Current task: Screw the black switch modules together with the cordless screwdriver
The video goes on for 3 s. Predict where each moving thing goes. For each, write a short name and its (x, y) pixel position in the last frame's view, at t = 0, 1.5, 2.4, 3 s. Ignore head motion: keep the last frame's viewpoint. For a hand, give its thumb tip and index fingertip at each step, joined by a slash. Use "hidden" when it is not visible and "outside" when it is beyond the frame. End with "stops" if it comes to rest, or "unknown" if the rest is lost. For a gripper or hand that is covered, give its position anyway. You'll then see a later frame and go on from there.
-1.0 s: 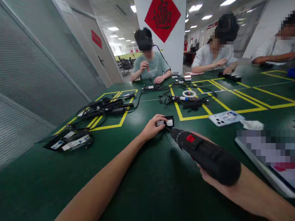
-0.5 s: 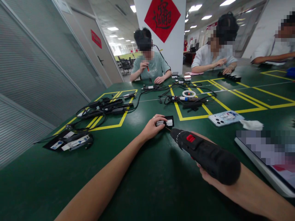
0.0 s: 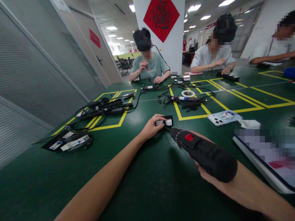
black cordless screwdriver: (203, 153) (176, 169) stops
left hand: (166, 125)/(167, 121) (166, 128)/(167, 121) (164, 126)/(164, 120) (165, 127)/(161, 116)
right hand: (200, 169)/(191, 134) (172, 120)/(169, 116) (170, 124)/(166, 120) (170, 124)/(169, 123)

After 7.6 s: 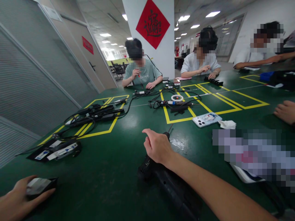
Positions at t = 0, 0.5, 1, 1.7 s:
right hand: (147, 139)/(143, 132) (148, 139)/(143, 131) (140, 141)/(134, 133) (144, 147)/(139, 133)

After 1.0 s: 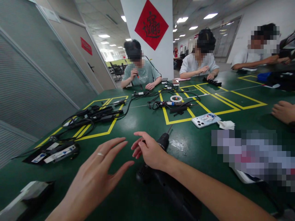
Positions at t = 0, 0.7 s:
left hand: (136, 161)/(135, 142) (147, 152)/(150, 144)
right hand: (139, 142)/(133, 134) (144, 148)/(138, 134)

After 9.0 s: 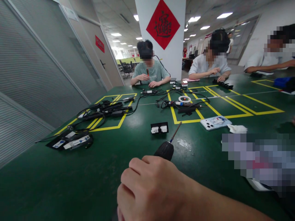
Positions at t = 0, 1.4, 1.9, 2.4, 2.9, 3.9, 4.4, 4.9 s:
black cordless screwdriver: (162, 156) (106, 168) (103, 161) (122, 148) (123, 155) stops
left hand: (172, 203)/(180, 205) (121, 181)/(134, 163) (122, 168)/(131, 153) (132, 155)/(141, 146) (134, 165)/(143, 157) stops
right hand: (116, 214)/(130, 201) (158, 130)/(159, 122) (160, 128)/(161, 120) stops

